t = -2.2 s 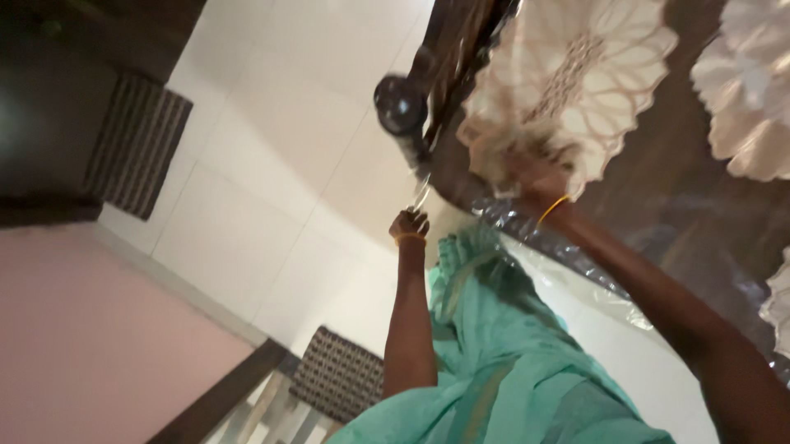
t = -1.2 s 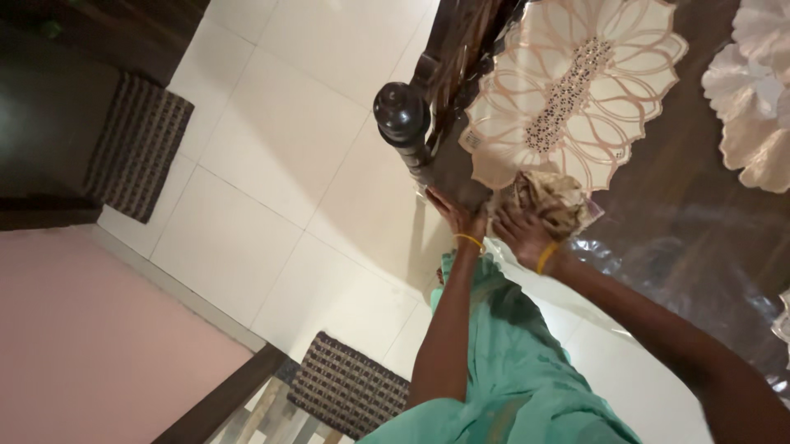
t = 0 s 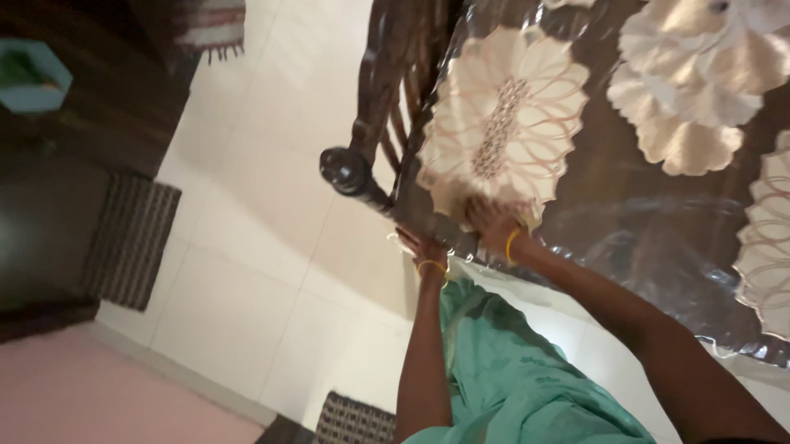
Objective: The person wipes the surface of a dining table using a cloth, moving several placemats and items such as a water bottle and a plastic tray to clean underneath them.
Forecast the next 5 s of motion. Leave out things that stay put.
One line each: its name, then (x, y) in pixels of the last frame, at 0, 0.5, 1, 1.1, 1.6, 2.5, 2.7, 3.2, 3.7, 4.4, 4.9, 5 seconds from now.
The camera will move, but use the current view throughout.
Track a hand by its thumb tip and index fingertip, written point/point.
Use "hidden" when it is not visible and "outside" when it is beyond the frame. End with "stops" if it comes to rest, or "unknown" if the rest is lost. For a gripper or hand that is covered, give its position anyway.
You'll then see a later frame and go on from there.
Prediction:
beige and purple patterned cloth: (506, 220) (532, 195) (522, 197) (538, 173) (617, 112) (542, 62) (544, 60) (510, 93) (514, 102) (505, 119) (504, 131) (505, 127)
left hand: (442, 235)/(400, 225) (442, 241)/(398, 223) (482, 163)/(461, 137) (486, 151)/(466, 124) (478, 105)/(450, 72) (464, 96)/(437, 79) (465, 95)/(436, 77) (449, 100)/(423, 86) (461, 154)/(448, 129) (390, 112)/(362, 16) (374, 116)/(355, 40) (375, 113)/(355, 34)
right hand: (483, 245)/(469, 209) (514, 181)/(508, 149) (513, 173)/(494, 151) (535, 137)/(523, 111) (636, 61)/(663, 24) outside outside (440, 130)/(433, 114) (479, 131)/(470, 117) (410, 168)/(410, 137) (413, 154)/(421, 121) (414, 142)/(422, 110)

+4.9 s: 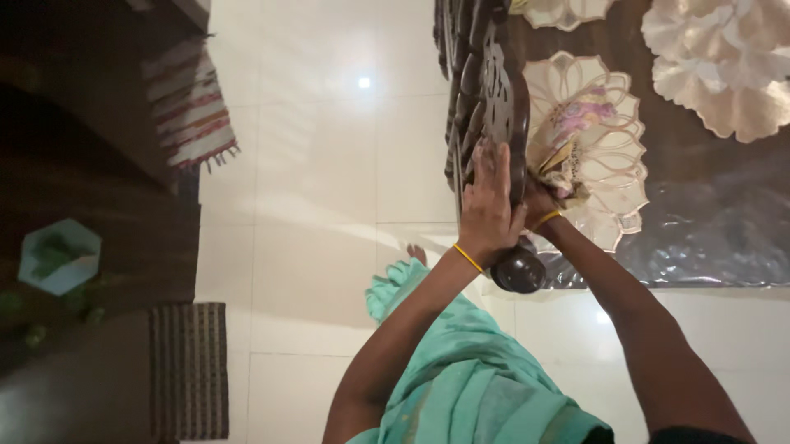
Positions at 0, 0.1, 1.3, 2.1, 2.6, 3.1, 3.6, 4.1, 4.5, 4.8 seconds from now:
beige and purple patterned cloth: (568, 150) (566, 146) (562, 119) outside outside outside outside stops
yellow cloth: (517, 5) (517, 5) (517, 5) (517, 5) (517, 5) outside outside (672, 80) (670, 68) (670, 68)
clear plastic table cover: (704, 142) (704, 142) (704, 142) (704, 142) (704, 142) (704, 142) (704, 142) (629, 24) (624, 38) (636, 18)
left hand: (527, 204)/(497, 145) (528, 201)/(498, 140) outside outside outside outside outside outside outside outside
right hand: (500, 205)/(498, 172) (496, 193)/(494, 161) (511, 97)/(505, 76) outside outside outside outside (585, 58)/(600, 57) (480, 72)/(483, 70) (559, 38)/(562, 41)

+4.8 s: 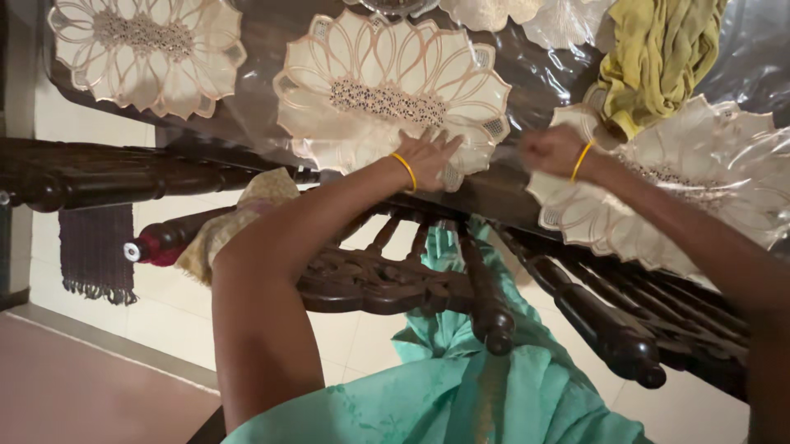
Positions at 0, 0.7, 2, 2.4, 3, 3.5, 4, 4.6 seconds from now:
yellow cloth: (660, 59) (642, 54) (584, 100) (471, 81) (584, 103) (509, 180) (484, 184) (489, 74)
clear plastic table cover: (549, 68) (558, 38) (579, 24) stops
left hand: (443, 182)/(457, 137) (462, 82)/(453, 81) (429, 143)/(434, 95) (435, 146)/(431, 105) (428, 145)/(433, 97) (422, 138)/(435, 96) stops
right hand: (525, 157)/(525, 152) (647, 46)/(665, 25) (564, 130)/(581, 87) (448, 98)/(439, 69) (544, 119)/(561, 81) (493, 222)/(476, 194) (466, 209)/(450, 189) (471, 87)/(463, 58)

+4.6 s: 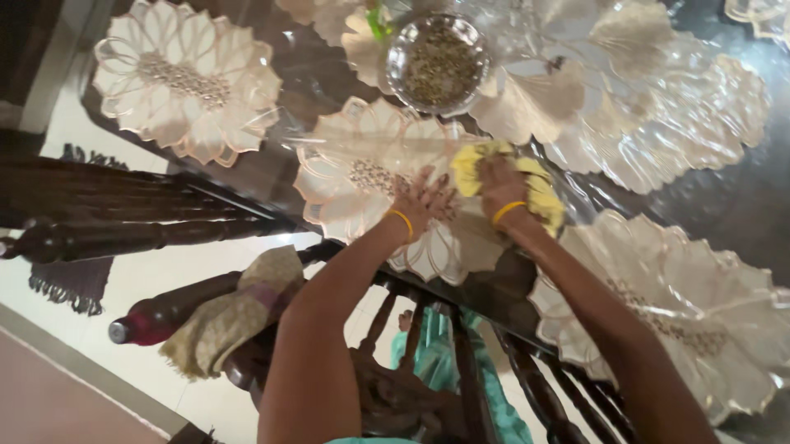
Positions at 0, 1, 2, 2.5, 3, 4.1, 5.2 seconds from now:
yellow cloth: (509, 183) (514, 185) (615, 251) (450, 166) (426, 155) (514, 195) (494, 205)
left hand: (429, 225)/(451, 191) (431, 229)/(456, 192) (351, 201)/(378, 160) (302, 169)/(319, 123) (313, 172)/(319, 128) stops
right hand: (488, 186)/(485, 160) (495, 180)/(495, 167) (578, 247)/(593, 222) (425, 169)/(424, 145) (411, 155)/(413, 133) (501, 191)/(514, 168) (467, 216)/(477, 194)

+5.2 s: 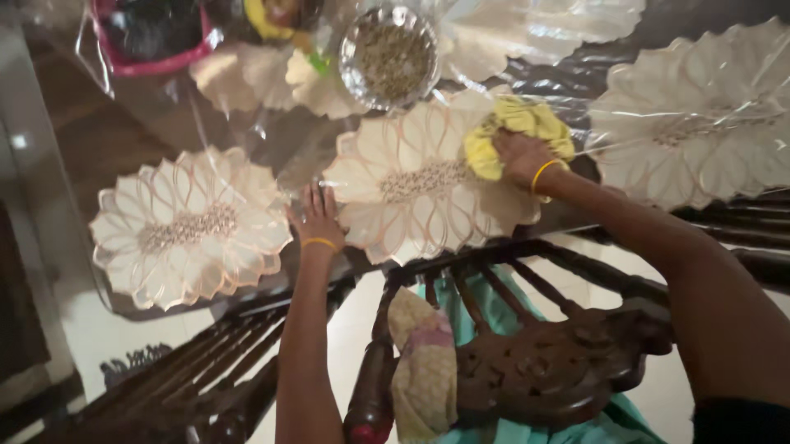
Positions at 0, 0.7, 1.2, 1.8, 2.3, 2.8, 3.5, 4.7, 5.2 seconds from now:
yellow cloth: (518, 138) (498, 129) (537, 130) (404, 154) (412, 152) (407, 156) (405, 157) (363, 166) (342, 165)
clear plastic table cover: (518, 68) (518, 68) (518, 68) (518, 68) (489, 35) (492, 46) (465, 44) (465, 62) (462, 56)
left hand: (346, 226)/(326, 188) (350, 230)/(328, 190) (351, 228)/(327, 188) (352, 216)/(333, 188) (285, 147)/(271, 117) (285, 131)/(278, 117) (190, 176)/(190, 174) (181, 212)/(192, 218) (186, 211)/(197, 215)
right hand: (503, 164)/(496, 141) (481, 139)/(473, 117) (494, 155)/(500, 120) (375, 185)/(359, 165) (383, 176)/(367, 163) (375, 177)/(357, 162) (376, 183)/(356, 162) (340, 171)/(337, 158) (309, 165)/(302, 145)

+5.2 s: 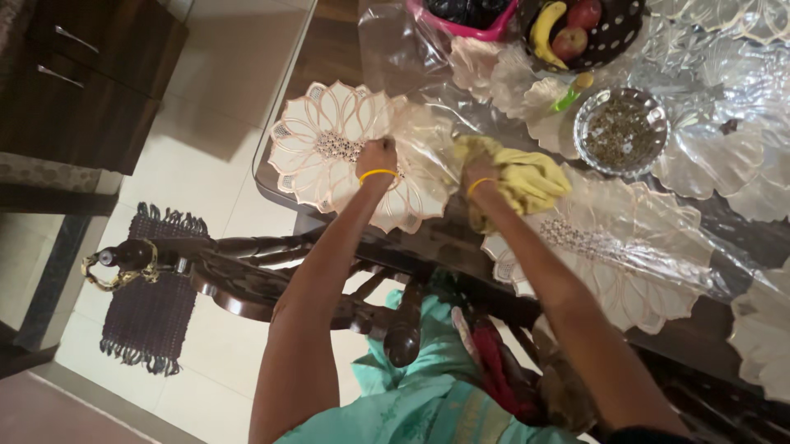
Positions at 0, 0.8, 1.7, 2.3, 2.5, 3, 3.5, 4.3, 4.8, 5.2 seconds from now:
yellow cloth: (510, 179) (649, 235) (624, 225) (539, 191) (629, 228) (644, 268) (653, 256) stops
clear plastic table cover: (679, 160) (695, 174) (683, 174) (671, 169) (671, 177) (673, 179) (673, 179) (675, 179) (675, 182) (683, 165)
left hand: (390, 138)/(387, 145) (391, 139)/(386, 148) (391, 129)/(392, 132) (389, 126)/(387, 132) (386, 125)/(384, 133) (436, 157)/(460, 133) (486, 239)/(512, 209) stops
right hand: (486, 163)/(492, 144) (604, 220)/(624, 206) (582, 224)/(603, 205) (523, 186)/(529, 167) (612, 222)/(621, 207) (594, 255)/(611, 252) (557, 211)/(560, 205) (558, 197)/(565, 204) (598, 192)/(602, 194) (615, 191)/(633, 173)

